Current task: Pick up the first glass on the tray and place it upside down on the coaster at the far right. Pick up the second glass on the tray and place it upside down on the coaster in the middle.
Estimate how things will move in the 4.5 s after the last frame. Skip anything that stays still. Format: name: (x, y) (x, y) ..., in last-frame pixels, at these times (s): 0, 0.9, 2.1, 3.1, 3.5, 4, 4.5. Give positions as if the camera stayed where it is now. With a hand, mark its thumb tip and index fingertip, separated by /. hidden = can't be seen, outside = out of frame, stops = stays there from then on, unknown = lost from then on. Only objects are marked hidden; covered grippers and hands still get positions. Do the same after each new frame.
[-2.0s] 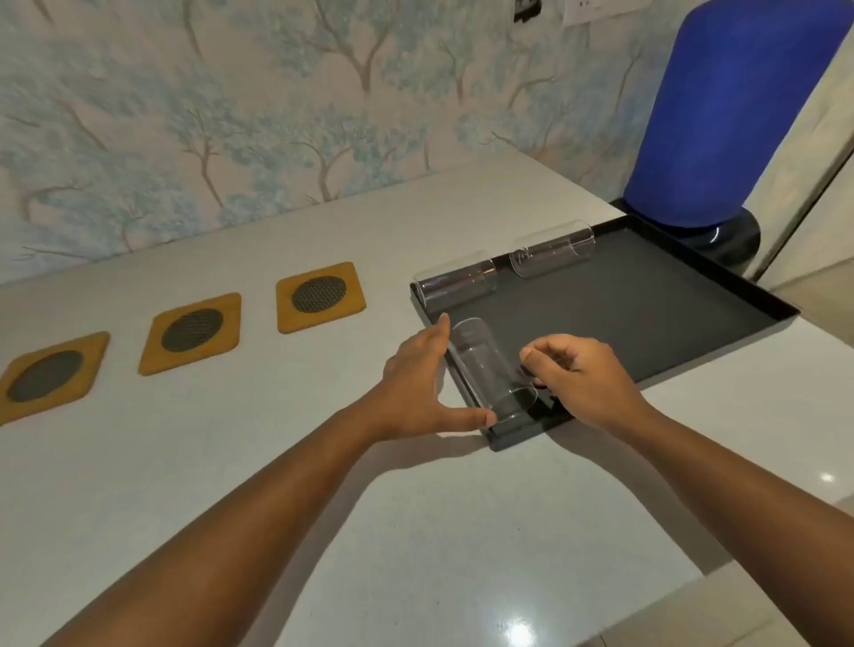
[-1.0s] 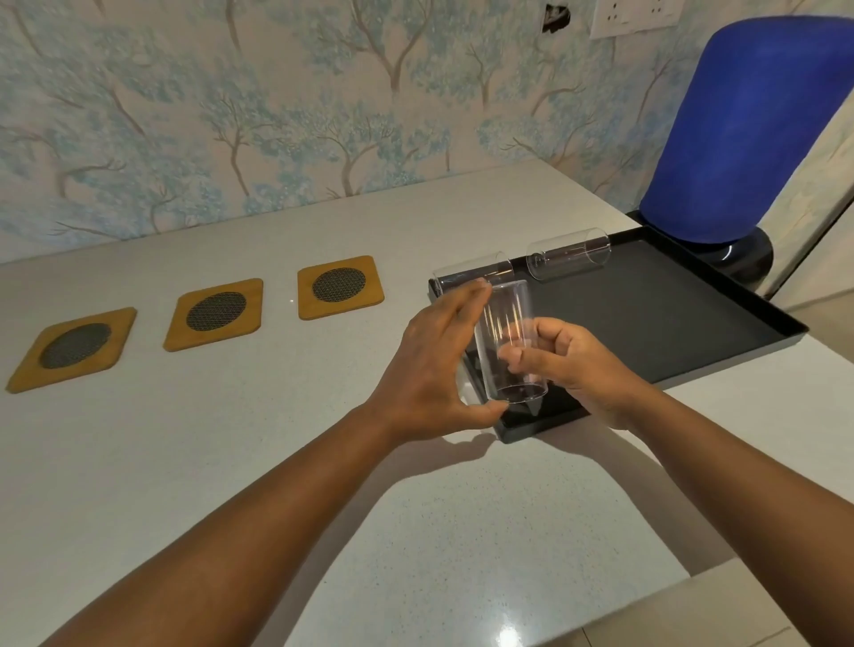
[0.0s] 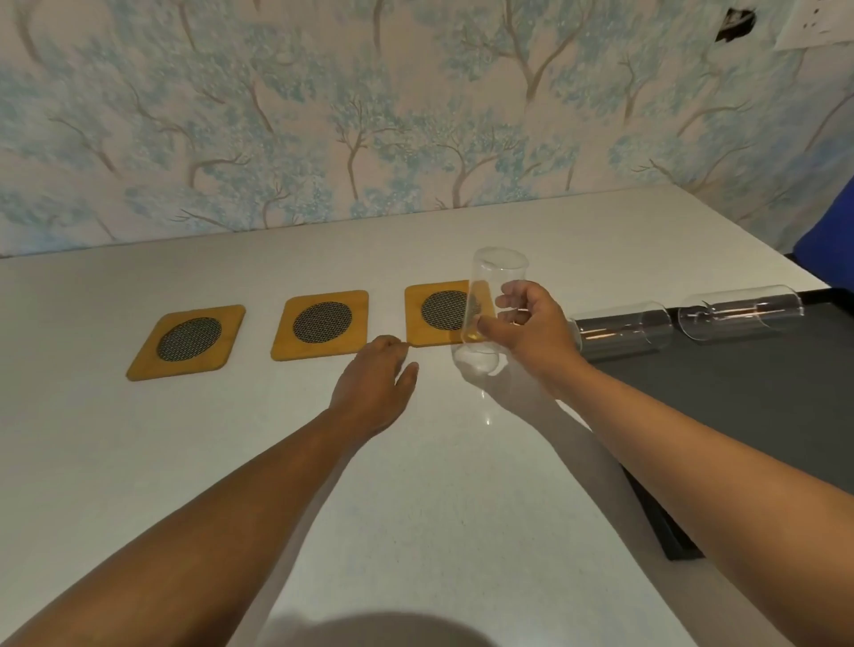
clear drinking glass: (494, 304) (451, 281) stops
clear drinking glass: (621, 332) (621, 332) (621, 332) (621, 334) (621, 335) (627, 341) (640, 330)
left hand: (414, 362)/(407, 361) (404, 352)/(409, 339) (404, 352)/(408, 338) (431, 365)/(435, 360) (590, 379)/(562, 354) (604, 390)/(583, 372) (572, 375)/(567, 368)
right hand: (475, 320)/(499, 291) (436, 305)/(467, 268) (434, 310)/(466, 270) (582, 311)/(568, 277) (651, 358)/(633, 290) (645, 361)/(629, 317) (636, 364)/(641, 297)

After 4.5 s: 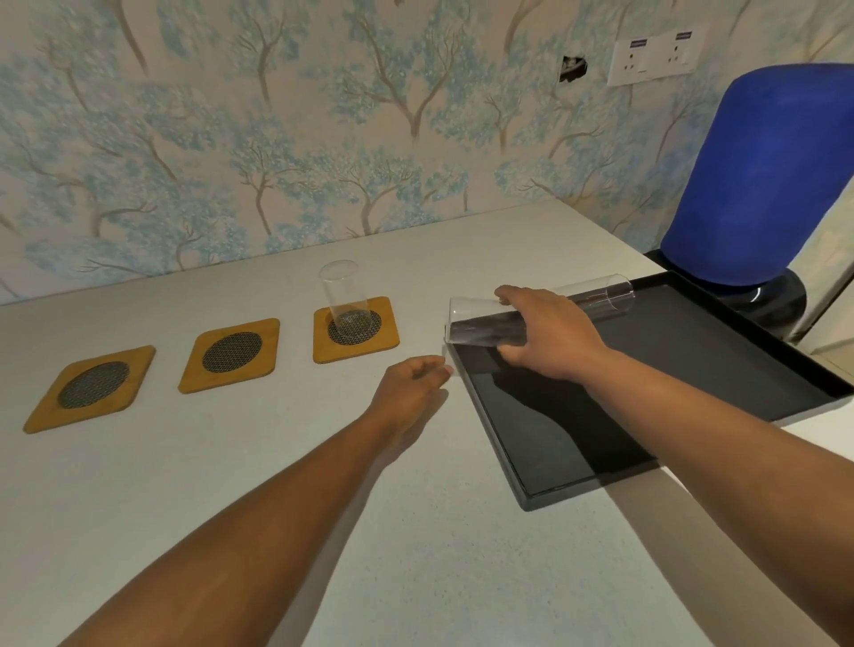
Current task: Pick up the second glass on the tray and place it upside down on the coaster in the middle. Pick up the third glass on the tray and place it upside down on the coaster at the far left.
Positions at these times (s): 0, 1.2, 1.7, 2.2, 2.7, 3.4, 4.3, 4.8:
clear drinking glass: (495, 321) (225, 326) (220, 325) (225, 323) (224, 324) (226, 323) (217, 325) (217, 325)
left hand: (444, 367)/(445, 362) (174, 397)/(185, 378) (174, 395)/(184, 375) (175, 395)/(186, 376) (174, 397)/(184, 377) (175, 396)/(185, 376) (205, 407)/(205, 414) (440, 352)/(439, 338)
right hand: (495, 351)/(495, 294) (203, 351)/(242, 319) (200, 349)/(244, 314) (209, 361)/(248, 313) (209, 360)/(252, 312) (211, 359)/(255, 311) (271, 347)/(287, 299) (527, 323)/(524, 281)

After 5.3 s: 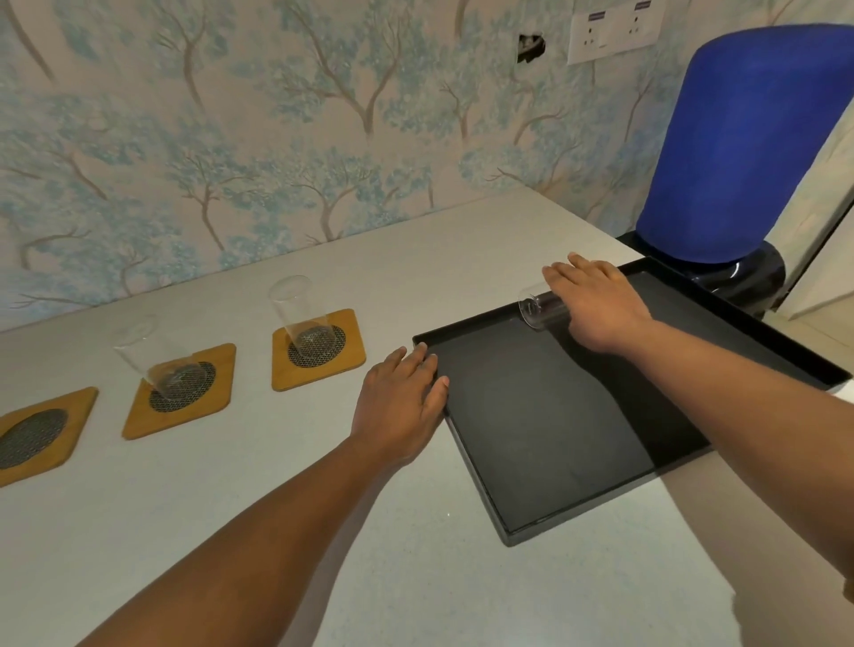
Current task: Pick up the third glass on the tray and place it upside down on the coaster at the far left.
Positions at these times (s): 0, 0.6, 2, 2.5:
clear drinking glass: (558, 304) (537, 294) (21, 417) (9, 408)
left hand: (439, 375)/(432, 355) (441, 378)/(428, 349) outside outside
right hand: (586, 311)/(549, 264) (553, 318)/(529, 274) outside/(6, 392) outside/(0, 389)

